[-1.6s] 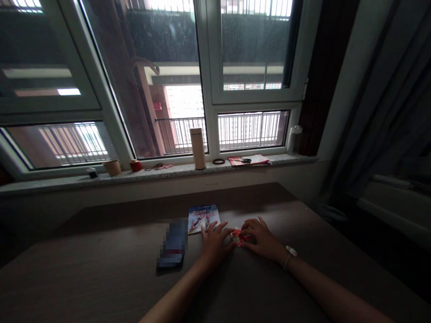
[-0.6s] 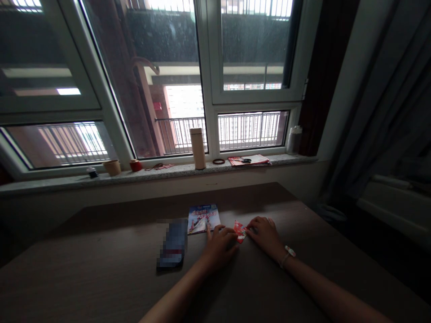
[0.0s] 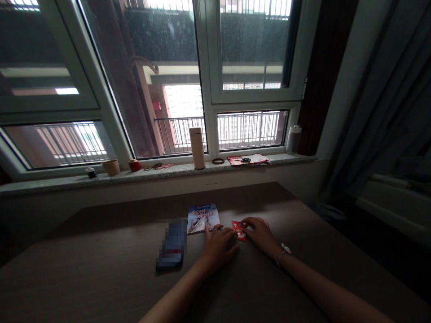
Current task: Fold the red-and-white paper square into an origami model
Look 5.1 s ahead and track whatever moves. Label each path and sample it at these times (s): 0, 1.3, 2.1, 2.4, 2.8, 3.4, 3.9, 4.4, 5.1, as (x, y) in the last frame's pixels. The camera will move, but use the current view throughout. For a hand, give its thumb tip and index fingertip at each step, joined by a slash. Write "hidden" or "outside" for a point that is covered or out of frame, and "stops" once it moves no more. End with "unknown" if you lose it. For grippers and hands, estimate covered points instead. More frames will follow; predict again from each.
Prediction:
right hand: (244, 228)/(241, 224) (243, 230)/(240, 232) (242, 236)/(239, 237) (241, 234)/(239, 237) (241, 233)/(239, 237) (241, 235)/(238, 237) (245, 238)/(237, 237) stops

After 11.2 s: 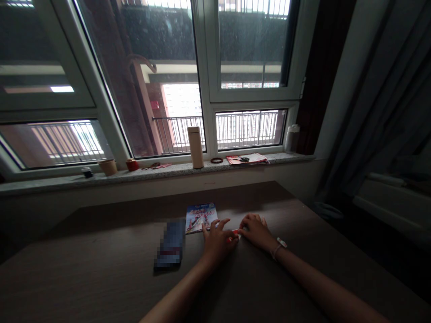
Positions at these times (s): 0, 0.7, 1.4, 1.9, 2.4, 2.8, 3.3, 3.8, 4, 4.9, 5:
right hand: (238, 229)/(241, 231) (244, 236)/(240, 235) (247, 230)/(243, 228) (246, 228)/(244, 227) (244, 228)/(242, 228) (241, 228)/(243, 230) (240, 237)/(244, 231) (240, 233)/(244, 231) (239, 237)/(244, 231) stops

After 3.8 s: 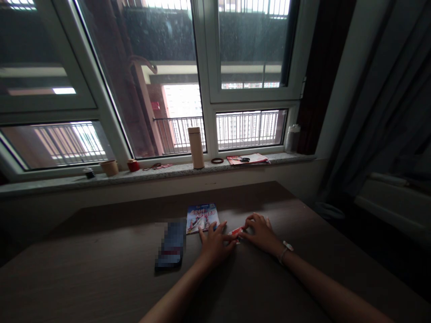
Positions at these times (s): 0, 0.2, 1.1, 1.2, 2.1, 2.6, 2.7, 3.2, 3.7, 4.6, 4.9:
right hand: (240, 234)/(245, 231) (240, 237)/(244, 231) (241, 239)/(244, 231) (241, 238)/(243, 231) (245, 223)/(245, 225) (245, 223)/(243, 225) (245, 224)/(243, 227) (243, 229)/(244, 229) (240, 241)/(244, 229) (241, 238)/(244, 229) (243, 230)/(245, 228)

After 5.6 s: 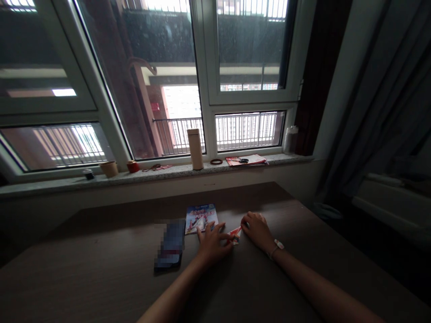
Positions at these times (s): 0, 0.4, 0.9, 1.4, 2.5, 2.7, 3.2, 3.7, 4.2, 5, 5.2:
left hand: (232, 245)/(234, 240) (232, 245)/(234, 239) (233, 246)/(233, 241) (233, 248)/(231, 239) (228, 240)/(230, 240) (228, 238)/(229, 239) (229, 236)/(229, 233) (230, 237)/(229, 237) (231, 237)/(229, 232) (229, 239)/(228, 229) (228, 239)/(227, 228)
right hand: (243, 224)/(242, 225) (245, 226)/(240, 225) (237, 242)/(234, 237) (240, 239)/(234, 240) (238, 239)/(235, 240) (236, 237)/(237, 238) (235, 234)/(239, 238) (236, 232)/(239, 236) (235, 235)/(236, 233) (237, 235)/(236, 231) (238, 234)/(236, 231)

